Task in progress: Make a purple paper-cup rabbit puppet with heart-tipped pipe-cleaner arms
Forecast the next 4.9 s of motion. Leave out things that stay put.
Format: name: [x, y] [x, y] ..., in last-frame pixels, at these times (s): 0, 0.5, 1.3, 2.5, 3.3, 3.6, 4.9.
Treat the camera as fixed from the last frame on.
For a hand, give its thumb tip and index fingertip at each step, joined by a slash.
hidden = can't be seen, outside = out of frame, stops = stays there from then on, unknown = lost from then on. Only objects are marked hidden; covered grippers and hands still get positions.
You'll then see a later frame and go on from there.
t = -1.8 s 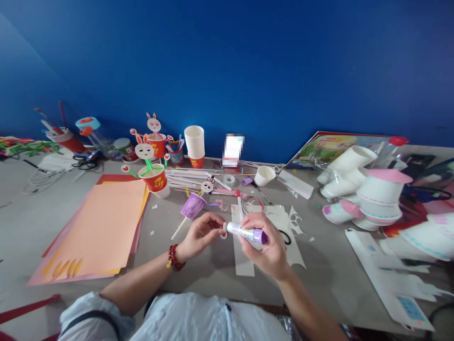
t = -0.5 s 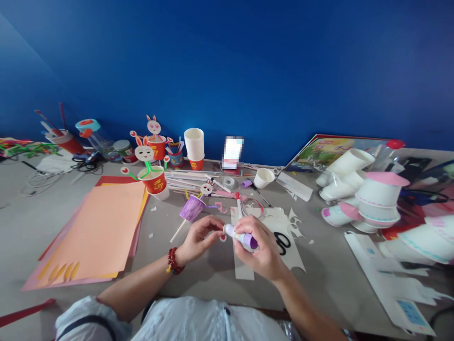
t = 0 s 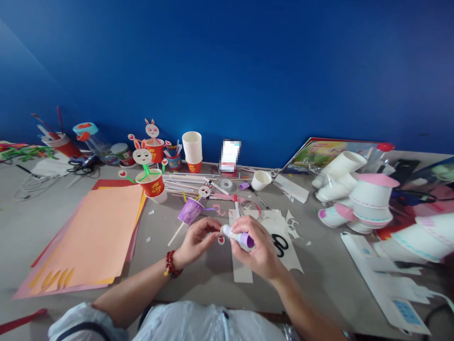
white and purple glue stick: [238, 237] [238, 238] [260, 222] [256, 226] stops
left hand: [219, 234]/[221, 231] [220, 233]/[221, 231] [218, 227]/[219, 222] [221, 232]/[222, 228] [220, 237]/[220, 235] stops
right hand: [235, 241]/[234, 237] [235, 239]/[234, 236] [265, 222]/[263, 220] [252, 230]/[257, 220] [229, 234]/[228, 239] [230, 234]/[230, 239] [226, 234]/[221, 235]

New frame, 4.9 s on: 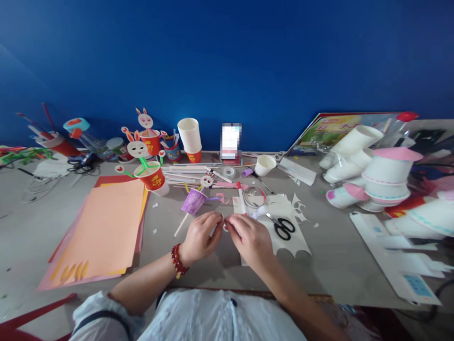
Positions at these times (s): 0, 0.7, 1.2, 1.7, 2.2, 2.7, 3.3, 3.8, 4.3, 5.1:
round paper cutout with red heart: [224, 219] [226, 220] [226, 221] [226, 221] [226, 222] [227, 222] [227, 222] [227, 224] [230, 232] [234, 231]
left hand: [220, 225]/[226, 225] [222, 227]/[227, 227] [220, 228]/[224, 230] [221, 226]/[223, 229] [221, 226]/[226, 229] [221, 228]/[226, 230] [221, 229]/[226, 231] [223, 223]/[226, 230] [228, 229]/[228, 238] [226, 225]/[226, 229]
right hand: [231, 222]/[225, 223] [232, 223]/[226, 227] [233, 223]/[231, 229] [233, 223]/[232, 229] [232, 224]/[230, 229] [233, 224]/[229, 229] [233, 224]/[230, 230] [258, 233]/[256, 237] [239, 233]/[236, 235] [239, 230]/[244, 234]

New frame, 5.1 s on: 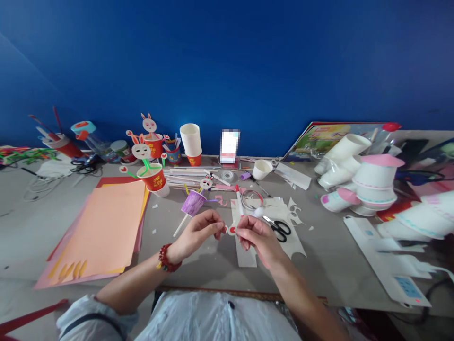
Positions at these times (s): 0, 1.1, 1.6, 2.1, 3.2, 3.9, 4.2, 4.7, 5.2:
round paper cutout with red heart: [232, 230] [221, 231] [218, 219] [230, 209] [227, 212] [223, 214] [224, 211] [232, 186] [214, 190]
purple paper-cup rabbit puppet: [194, 203] [192, 201] [206, 197] [214, 205] [218, 205] [215, 205] [211, 208] [215, 213] [216, 219]
left hand: [224, 224]/[224, 228] [193, 201]/[185, 183] [207, 209]/[198, 177] [193, 189]/[210, 176] [203, 181]/[206, 187] [199, 181]/[203, 190] [200, 182]/[203, 192] [203, 187]/[208, 198] [208, 192]/[211, 203]
right hand: [236, 229]/[241, 233] [225, 228]/[229, 232] [225, 218]/[227, 220] [238, 206]/[242, 209] [237, 210]/[239, 214] [234, 211]/[235, 216] [232, 207]/[233, 212] [240, 185]/[245, 192] [220, 187]/[225, 190]

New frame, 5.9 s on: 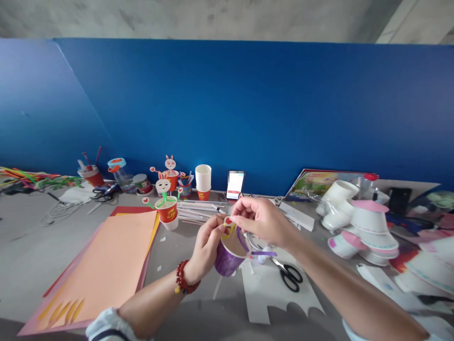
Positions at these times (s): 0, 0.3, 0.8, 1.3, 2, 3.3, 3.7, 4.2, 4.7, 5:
round paper cutout with red heart: [228, 221] [228, 220] [227, 221] [229, 221] [231, 223] [213, 212] [215, 213] [201, 220] [203, 232] [207, 231]
purple paper-cup rabbit puppet: [231, 254] [231, 254] [230, 253] [231, 253] [232, 258] [231, 246] [233, 241] [217, 244] [215, 259] [214, 258]
left hand: [223, 224]/[225, 235] [223, 224]/[225, 235] [224, 224]/[224, 236] [225, 224]/[227, 236] [227, 227]/[232, 239] [214, 220]/[221, 217] [232, 240]/[228, 218] [218, 243]/[214, 225] [217, 251]/[213, 238] [217, 255]/[209, 235]
right hand: [234, 218]/[236, 221] [233, 218]/[236, 220] [230, 222]/[230, 219] [231, 223]/[231, 223] [234, 226]/[234, 228] [235, 255]/[235, 228] [239, 251]/[237, 228] [249, 259]/[247, 258] [239, 274]/[233, 268] [239, 276]/[234, 273]

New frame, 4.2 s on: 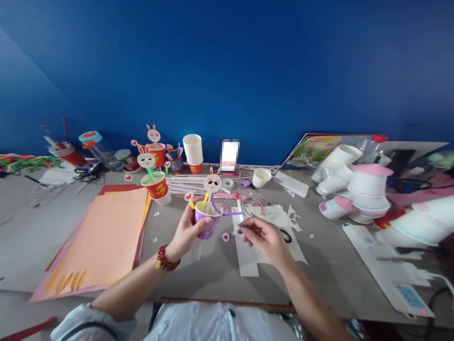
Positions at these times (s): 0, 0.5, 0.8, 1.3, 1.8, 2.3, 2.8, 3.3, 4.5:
round paper cutout with red heart: [189, 196] [194, 207] [199, 205] stops
purple paper-cup rabbit puppet: [206, 220] [207, 232] [206, 230] [205, 226] stops
left hand: [210, 217]/[206, 199] [210, 223]/[207, 211] [210, 226]/[202, 208] [215, 240]/[218, 234] [229, 239]/[227, 243] [224, 237]/[225, 243] stops
right hand: [241, 229]/[240, 228] [233, 240]/[227, 235] [233, 242]/[228, 240] [233, 244]/[231, 248] [241, 246]/[232, 242] [233, 239]/[230, 241] stops

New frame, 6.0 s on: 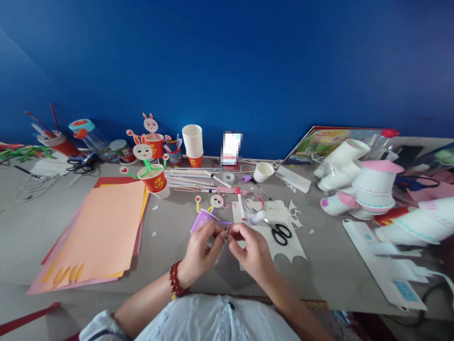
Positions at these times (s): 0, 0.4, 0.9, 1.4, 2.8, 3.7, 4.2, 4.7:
round paper cutout with red heart: [227, 232] [227, 232] [227, 232] [229, 234] [229, 244] [235, 236] [230, 236] [229, 219]
purple paper-cup rabbit puppet: [204, 222] [204, 222] [204, 222] [204, 222] [204, 222] [204, 222] [205, 227] [210, 243]
left hand: [223, 234]/[223, 240] [224, 235]/[225, 239] [223, 238]/[227, 240] [224, 239]/[227, 241] [228, 238]/[225, 243] [222, 231]/[225, 227] [217, 224]/[218, 223] [219, 223]/[225, 221]
right hand: [232, 236]/[230, 238] [232, 236]/[229, 239] [231, 235]/[229, 239] [232, 236]/[230, 239] [237, 244]/[236, 249] [238, 236]/[242, 242] [233, 235]/[235, 239] [232, 220]/[234, 223]

